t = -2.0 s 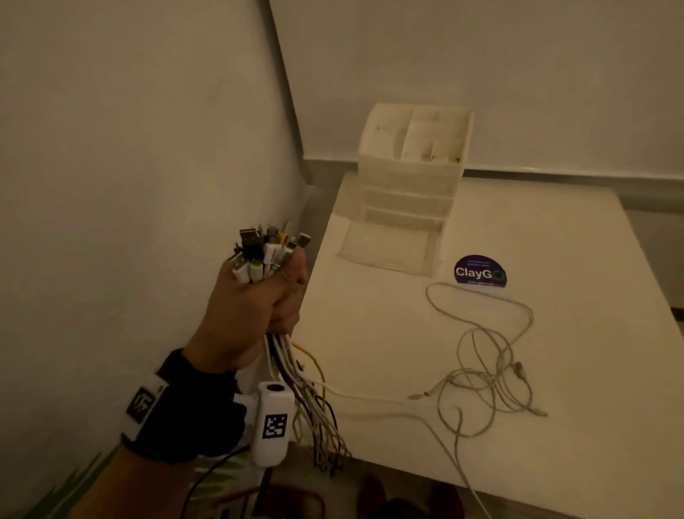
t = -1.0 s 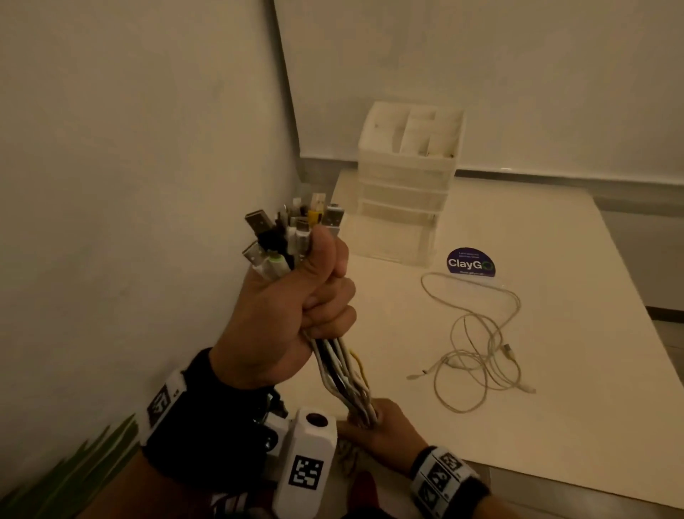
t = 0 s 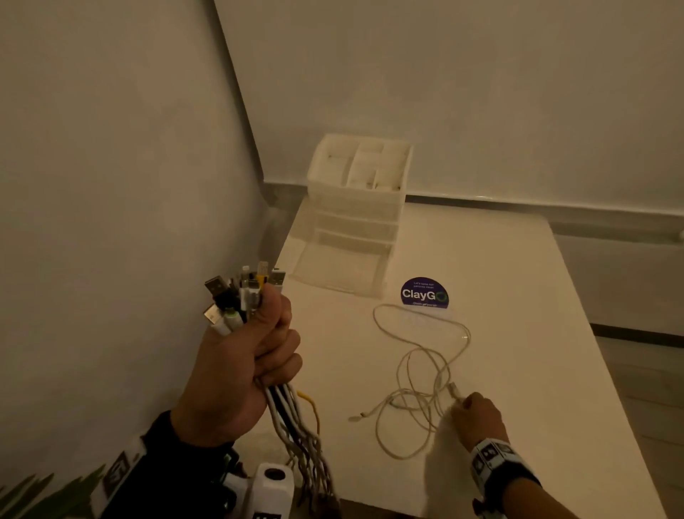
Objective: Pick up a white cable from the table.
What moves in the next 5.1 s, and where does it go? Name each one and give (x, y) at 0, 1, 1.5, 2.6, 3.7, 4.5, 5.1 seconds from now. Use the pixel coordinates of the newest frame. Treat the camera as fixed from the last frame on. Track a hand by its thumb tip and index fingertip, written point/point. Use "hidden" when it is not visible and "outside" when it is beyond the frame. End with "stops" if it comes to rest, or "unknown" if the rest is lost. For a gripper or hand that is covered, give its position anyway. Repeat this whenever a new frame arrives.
bundle of assorted cables: (278, 391) (327, 347) (328, 359) (290, 347) (229, 348) (283, 375) (231, 388)
white cable with yellow plug: (417, 403) (472, 325) (351, 283) (374, 304) (359, 348) (372, 354) (380, 470)
left hand: (274, 291)/(282, 323) (328, 267)/(348, 285) (341, 278)/(348, 289) (337, 296)/(316, 312) (232, 264)/(227, 272) (325, 318)/(324, 315) (270, 327)/(263, 336)
right hand: (457, 407)/(463, 412) (420, 216)/(410, 208) (340, 307)/(332, 312) (417, 303)/(412, 320) (448, 362)/(457, 389) (422, 372)/(413, 384) unknown

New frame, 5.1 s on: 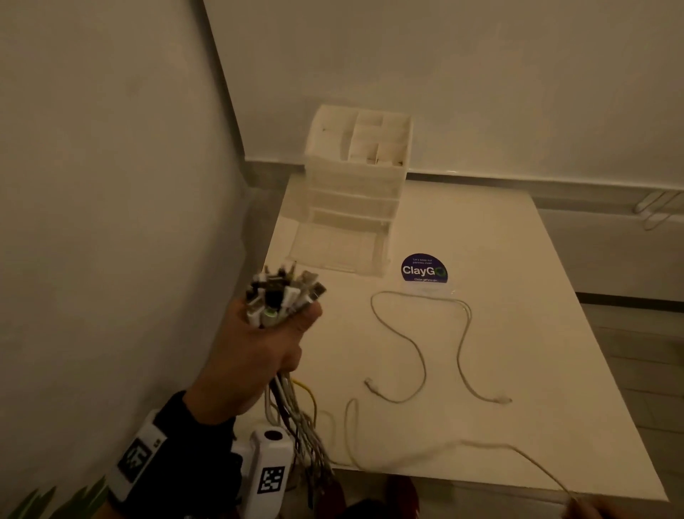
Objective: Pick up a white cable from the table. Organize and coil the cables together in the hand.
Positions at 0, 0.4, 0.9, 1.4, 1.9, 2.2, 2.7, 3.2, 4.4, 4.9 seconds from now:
bundle of assorted cables: (282, 377) (241, 373) (240, 403) (241, 395) (322, 363) (381, 348) (363, 333) (311, 350) (332, 330) (259, 343)
white cable with yellow plug: (465, 443) (330, 489) hidden hidden hidden hidden hidden hidden hidden hidden
white cable: (427, 299) (427, 299) (427, 300) (417, 311) (454, 343) (505, 359) (428, 358) (432, 330) (402, 335) (357, 312)
left hand: (322, 309)/(304, 319) (273, 292)/(259, 302) (277, 323)/(268, 320) (273, 316)/(263, 319) (351, 262)/(337, 283) (401, 247)/(401, 254) (337, 213)/(342, 254) (354, 254)/(331, 264) (381, 312)/(389, 284) (281, 252)/(282, 268)

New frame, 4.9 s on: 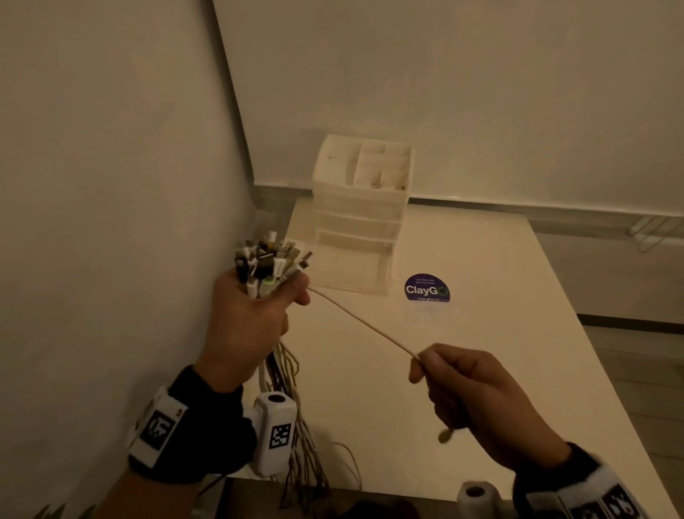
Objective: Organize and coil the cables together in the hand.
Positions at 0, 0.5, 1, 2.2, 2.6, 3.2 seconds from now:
bundle of assorted cables: (278, 355) (256, 358) (248, 371) (236, 391) (363, 386) (240, 388)
white cable: (369, 326) (396, 341) (312, 422) hidden hidden hidden
left hand: (299, 270)/(300, 284) (295, 274)/(292, 280) (265, 270)/(270, 285) (235, 217)/(215, 280) (413, 218)/(405, 275) (155, 25)/(61, 216)
right hand: (424, 353)/(412, 386) (475, 441)/(475, 474) (439, 495)/(439, 399) (344, 512)/(350, 494) (304, 466)/(305, 433) (304, 513)/(358, 515)

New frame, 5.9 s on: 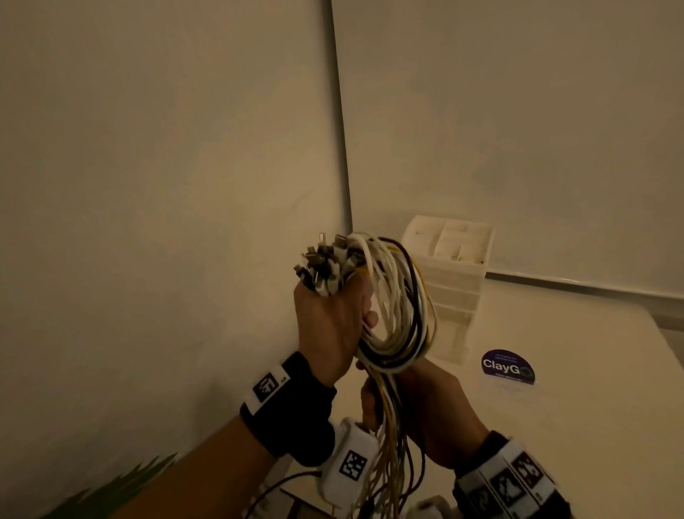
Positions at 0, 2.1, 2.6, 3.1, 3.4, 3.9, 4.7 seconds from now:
bundle of assorted cables: (387, 316) (387, 356) (391, 368) (401, 371) (397, 381) (366, 319) (312, 305)
left hand: (352, 263)/(371, 267) (377, 304)/(377, 304) (392, 319)/(395, 292) (386, 317)/(385, 316) (388, 313)/(394, 307) (336, 279)/(369, 283) (290, 283)/(328, 278)
right hand: (384, 355)/(360, 375) (387, 285)/(386, 296) (379, 314)/(379, 302) (379, 314)/(390, 289) (375, 340)/(361, 322) (394, 379)/(354, 339) (356, 424)/(369, 402)

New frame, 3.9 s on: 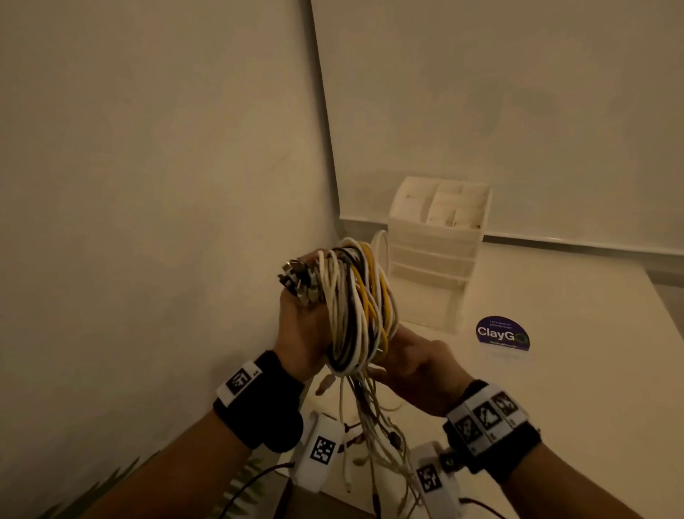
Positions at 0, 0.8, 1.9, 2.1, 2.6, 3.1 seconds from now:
bundle of assorted cables: (355, 310) (291, 296) hidden hidden (364, 343) (343, 303)
left hand: (317, 266)/(357, 269) (265, 269)/(307, 263) unknown
right hand: (388, 379)/(342, 330) (347, 429)/(362, 399) unknown

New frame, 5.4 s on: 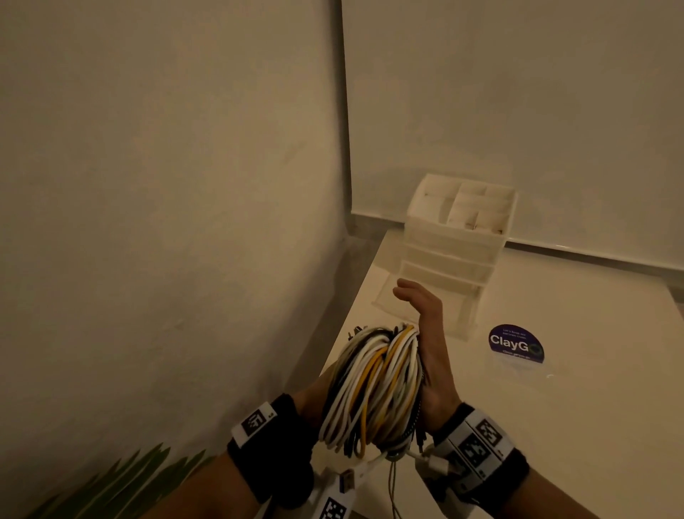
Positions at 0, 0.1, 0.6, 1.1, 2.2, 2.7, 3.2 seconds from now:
bundle of assorted cables: hidden hidden hidden (375, 379) (388, 375) (376, 369) (365, 363)

